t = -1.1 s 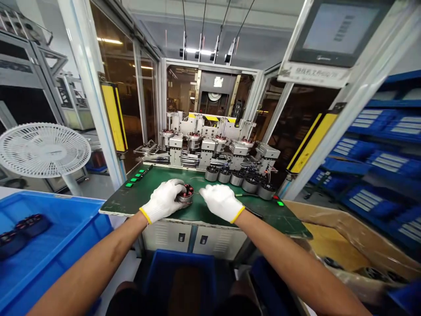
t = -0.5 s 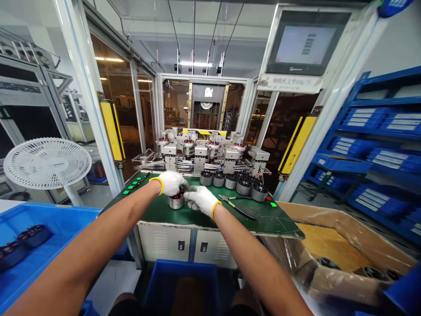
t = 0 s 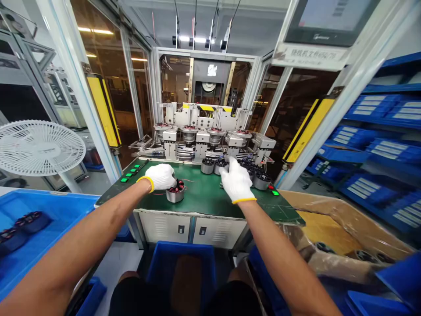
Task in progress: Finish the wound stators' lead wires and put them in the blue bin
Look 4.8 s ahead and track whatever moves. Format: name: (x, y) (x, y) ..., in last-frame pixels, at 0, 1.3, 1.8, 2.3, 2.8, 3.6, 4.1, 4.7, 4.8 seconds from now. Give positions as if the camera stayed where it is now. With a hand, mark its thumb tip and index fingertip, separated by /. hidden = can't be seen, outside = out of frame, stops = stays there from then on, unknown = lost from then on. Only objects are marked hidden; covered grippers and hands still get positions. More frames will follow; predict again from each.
copper-wound stator with lead wires: (175, 191) (178, 190) (173, 178) (182, 184) (179, 189) stops
left hand: (173, 183)/(170, 182) (180, 191)/(178, 183) (144, 175)/(143, 177) (179, 195)/(185, 186) (182, 200)/(187, 182) (186, 197)/(190, 187) (187, 195)/(190, 188) (186, 201)/(193, 192) (182, 206)/(191, 205)
right hand: (217, 169)/(219, 161) (210, 171)/(206, 161) unknown

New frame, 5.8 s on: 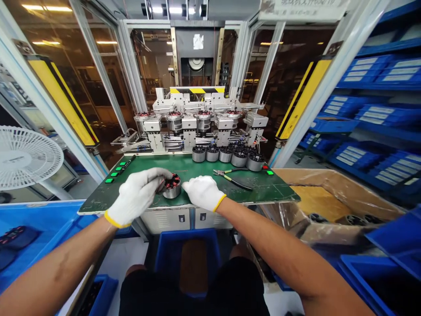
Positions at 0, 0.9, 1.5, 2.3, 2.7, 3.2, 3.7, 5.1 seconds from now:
right hand: (193, 191)/(191, 192) (187, 209)/(185, 206) (190, 200)/(192, 201) (188, 196)/(190, 198) (184, 190)/(178, 182) (184, 216)/(176, 206) (186, 186)/(184, 179) (174, 189)/(170, 207)

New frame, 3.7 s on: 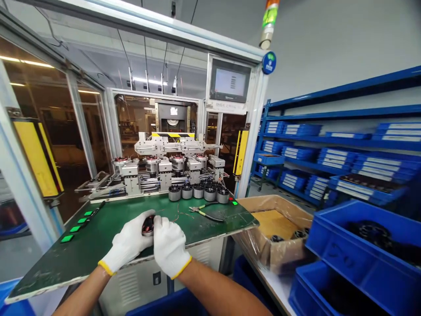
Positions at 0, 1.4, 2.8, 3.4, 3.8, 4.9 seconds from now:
copper-wound stator with lead wires: (150, 226) (151, 225) (151, 231) (149, 230) (155, 233) (160, 230)
left hand: (151, 231)/(152, 213) (150, 234)/(152, 213) (166, 225)/(150, 222) (147, 239)/(159, 217) (153, 240)/(163, 227) (162, 218)/(166, 212)
right hand: (163, 226)/(160, 219) (152, 231)/(146, 254) outside (163, 235)/(162, 235) (175, 235)/(175, 236) (159, 213)/(160, 215)

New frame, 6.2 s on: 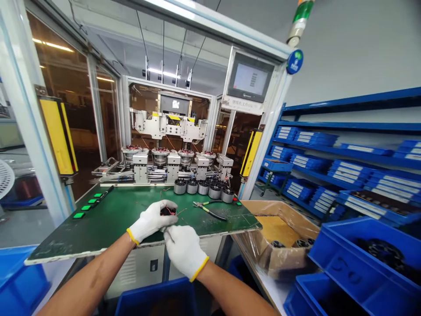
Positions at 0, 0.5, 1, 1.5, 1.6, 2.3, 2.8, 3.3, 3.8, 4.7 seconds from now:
left hand: (176, 218)/(175, 209) (174, 220)/(175, 211) (175, 217)/(176, 208) (167, 231)/(175, 225) (166, 236)/(172, 233) (161, 230)/(168, 227) (180, 204)/(182, 206) (163, 226)/(168, 220) (169, 218)/(170, 216) (170, 219)/(172, 213)
right hand: (169, 233)/(169, 238) (182, 199)/(180, 207) (183, 218)/(180, 217) (178, 216)/(177, 214) (179, 215)/(177, 213) (181, 217)/(178, 217) (173, 236)/(171, 234) (169, 244)/(169, 238) (179, 228)/(178, 228) (173, 231)/(177, 229)

